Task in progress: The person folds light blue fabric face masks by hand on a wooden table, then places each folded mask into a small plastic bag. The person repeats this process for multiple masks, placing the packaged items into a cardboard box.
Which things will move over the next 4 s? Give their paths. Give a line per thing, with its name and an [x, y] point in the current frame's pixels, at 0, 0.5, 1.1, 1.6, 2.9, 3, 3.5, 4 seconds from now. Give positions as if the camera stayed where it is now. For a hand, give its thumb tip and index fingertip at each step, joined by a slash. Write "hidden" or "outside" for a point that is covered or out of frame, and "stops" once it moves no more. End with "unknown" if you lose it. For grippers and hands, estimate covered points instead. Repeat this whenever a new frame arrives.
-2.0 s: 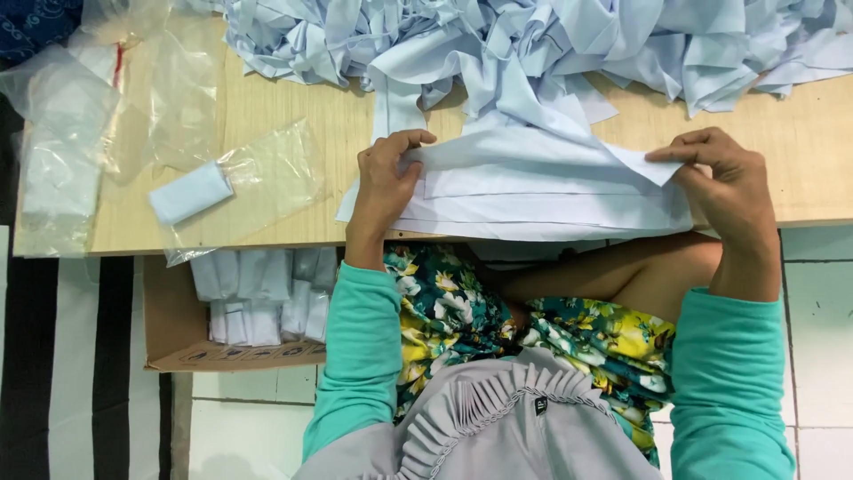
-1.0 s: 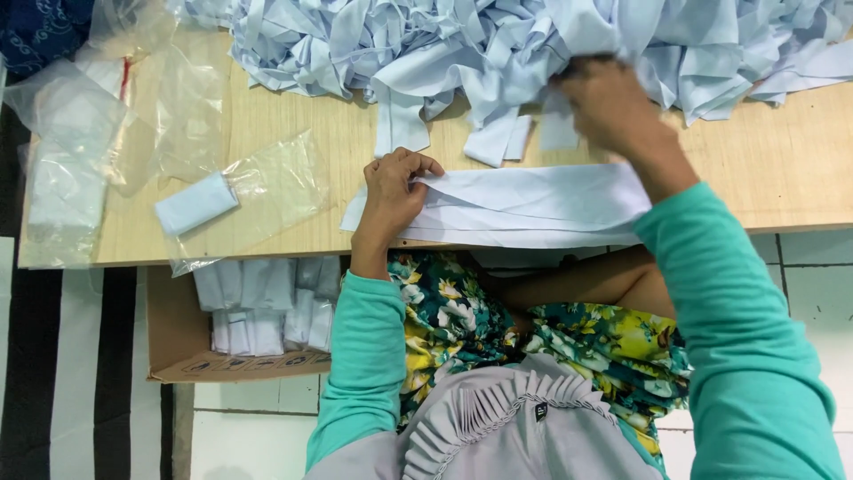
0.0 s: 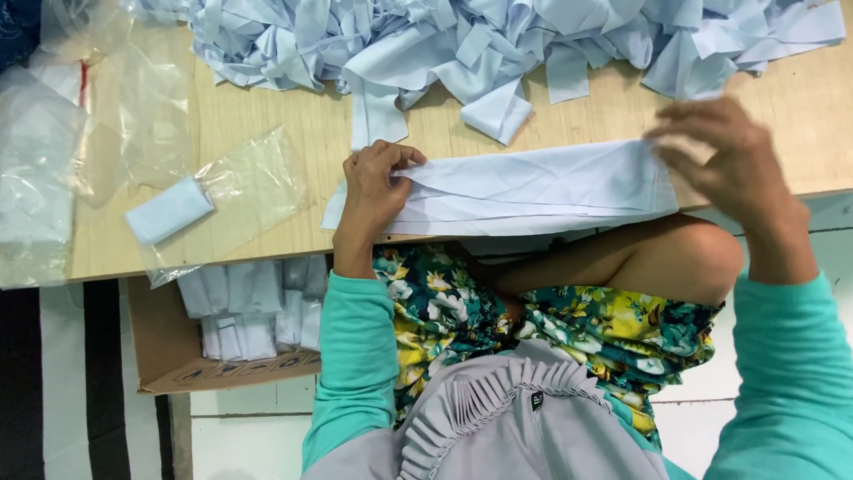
light blue fabric face mask: [513, 189] [515, 191] [519, 173] [513, 174] [513, 176] [511, 176] [503, 175] [498, 177]
left hand: [398, 184]/[421, 163] [399, 174]/[418, 162] [379, 165]/[404, 147] [513, 198]/[526, 186] [576, 192]/[566, 186] [576, 191]/[567, 185] [562, 188]/[567, 178] [556, 189]/[563, 178]
right hand: [657, 154]/[653, 133] [629, 152]/[633, 142] [642, 119]/[646, 98] [663, 201]/[670, 194] [693, 162]/[701, 162] [656, 177]/[667, 168] [623, 174]/[624, 173] [575, 153]/[565, 143]

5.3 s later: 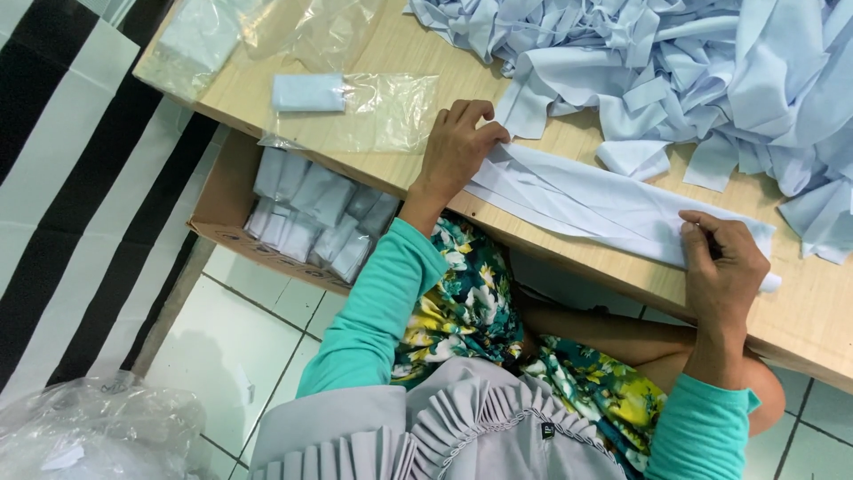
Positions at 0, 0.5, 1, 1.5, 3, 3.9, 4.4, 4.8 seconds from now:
left hand: [497, 133]/[501, 138] [486, 146]/[489, 142] [503, 151]/[486, 136] [504, 147]/[485, 142] [486, 136]/[490, 112] [460, 146]/[458, 123] [475, 166]/[464, 164] [487, 162]/[482, 134]

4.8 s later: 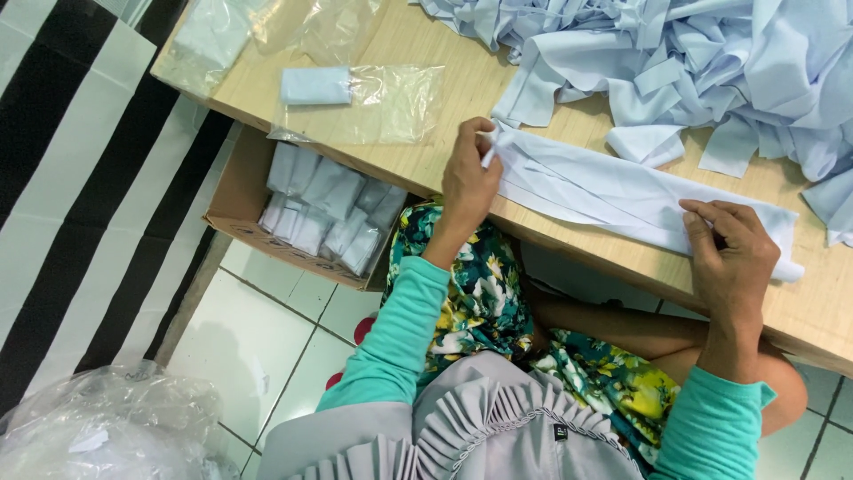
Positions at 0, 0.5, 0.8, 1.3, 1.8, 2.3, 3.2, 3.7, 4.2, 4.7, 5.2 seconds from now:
light blue fabric face mask: [637, 201] [649, 207] [647, 203] [647, 203] [650, 202] [650, 201] [653, 202] [662, 201] [665, 203] [667, 203] [672, 207]
left hand: [496, 157]/[490, 129] [525, 193]/[539, 149] [497, 161]/[509, 128] [525, 172]/[528, 120] [525, 187]/[554, 138] [532, 191]/[552, 144] [537, 183]/[543, 163] [536, 179]/[555, 135] [535, 189]/[568, 150] [550, 172]/[565, 152] [567, 185]/[591, 161]

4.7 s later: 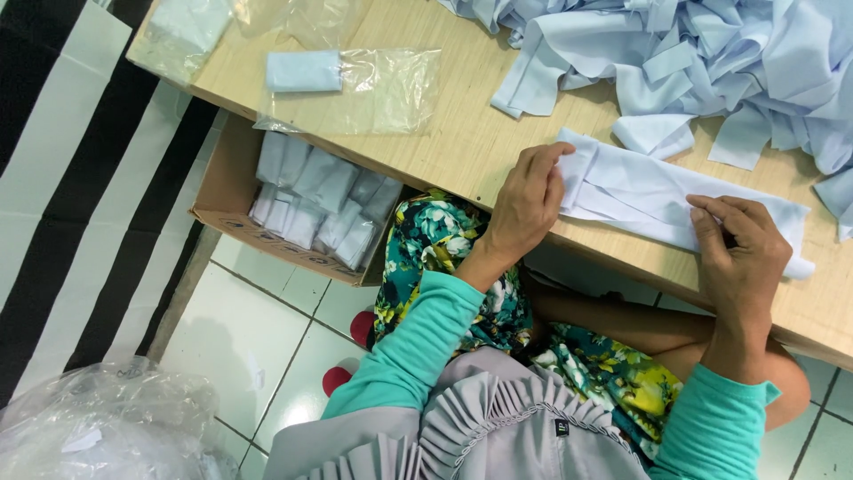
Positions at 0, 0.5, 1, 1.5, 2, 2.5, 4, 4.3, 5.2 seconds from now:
light blue fabric face mask: [674, 201] [678, 204] [677, 200] [690, 200] [698, 203] [697, 204] [703, 209] [708, 210] [696, 207]
left hand: [552, 169]/[568, 149] [569, 180]/[594, 155] [571, 182]/[588, 151] [581, 161]/[601, 140] [610, 168]/[652, 149] [605, 175]/[624, 148] [625, 184]/[622, 138] [620, 179]/[635, 176] [593, 205]/[624, 164]
right hand: [699, 211]/[697, 197] [701, 211]/[698, 198] [701, 210]/[696, 196] [700, 209]/[696, 195] [700, 208]/[696, 194] [699, 206]/[697, 193] [701, 211]/[700, 197] [702, 209]/[699, 196] [662, 218]/[660, 204]

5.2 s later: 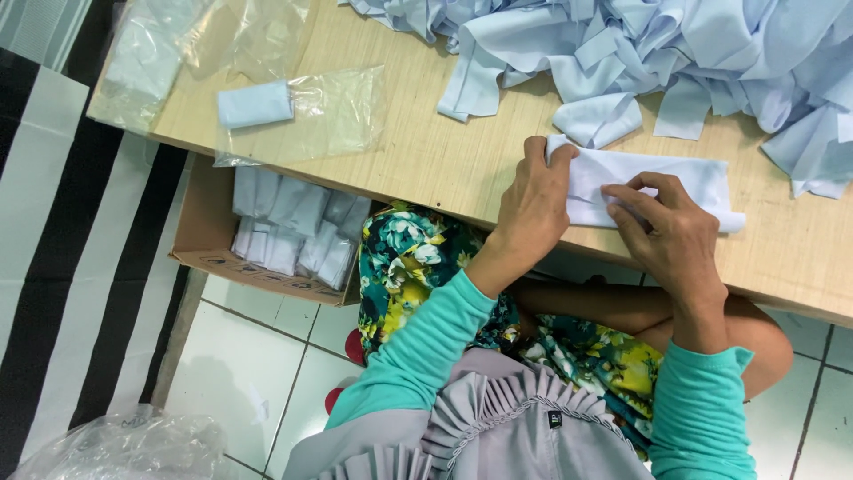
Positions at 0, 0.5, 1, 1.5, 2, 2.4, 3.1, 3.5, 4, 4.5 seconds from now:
light blue fabric face mask: [645, 187] [648, 187] [641, 189] [637, 189] [650, 193] [665, 201] [659, 205] [657, 194] [647, 203] [646, 201]
left hand: [550, 197]/[571, 154] [575, 190]/[592, 140] [569, 176]/[585, 139] [590, 180]/[617, 145] [608, 176]/[618, 171] [575, 186]/[627, 185] [614, 225]/[604, 230] [619, 248]/[634, 242] [605, 253]/[621, 243] [611, 230]/[631, 208]
right hand: [616, 201]/[611, 188] [614, 200]/[611, 187] [615, 201]/[611, 187] [611, 202]/[613, 175] [636, 201]/[630, 184] [661, 201]/[651, 188] [682, 241]/[684, 225] [628, 265]/[638, 245] [629, 273]/[635, 259] [665, 242]/[665, 231]

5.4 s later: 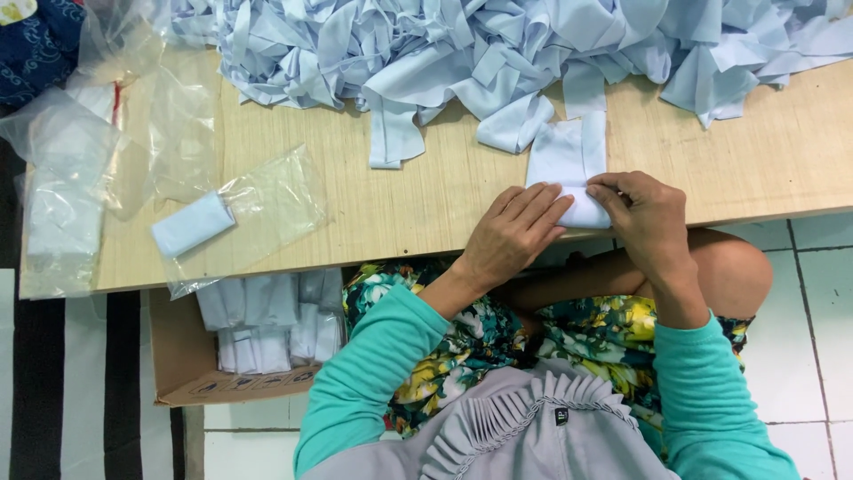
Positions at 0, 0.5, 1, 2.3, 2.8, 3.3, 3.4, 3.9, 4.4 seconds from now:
light blue fabric face mask: [569, 176] [568, 173] [565, 179] [565, 179] [568, 186] [561, 178] [561, 179] [563, 184] [461, 119]
left hand: [568, 226]/[570, 195] [557, 217]/[571, 196] [555, 216]/[559, 188] [536, 207]/[556, 186] [539, 201]/[549, 177] [527, 182]/[529, 154] [528, 183]/[529, 154] [524, 184]/[526, 151] [440, 118]/[438, 105]
right hand: [595, 185]/[594, 183] [594, 196]/[598, 191] [597, 209]/[599, 197] [581, 223]/[593, 182] [594, 198]/[595, 180] [580, 173]/[586, 150] [582, 174]/[588, 161] [586, 181]/[588, 172] [491, 123]/[495, 111]

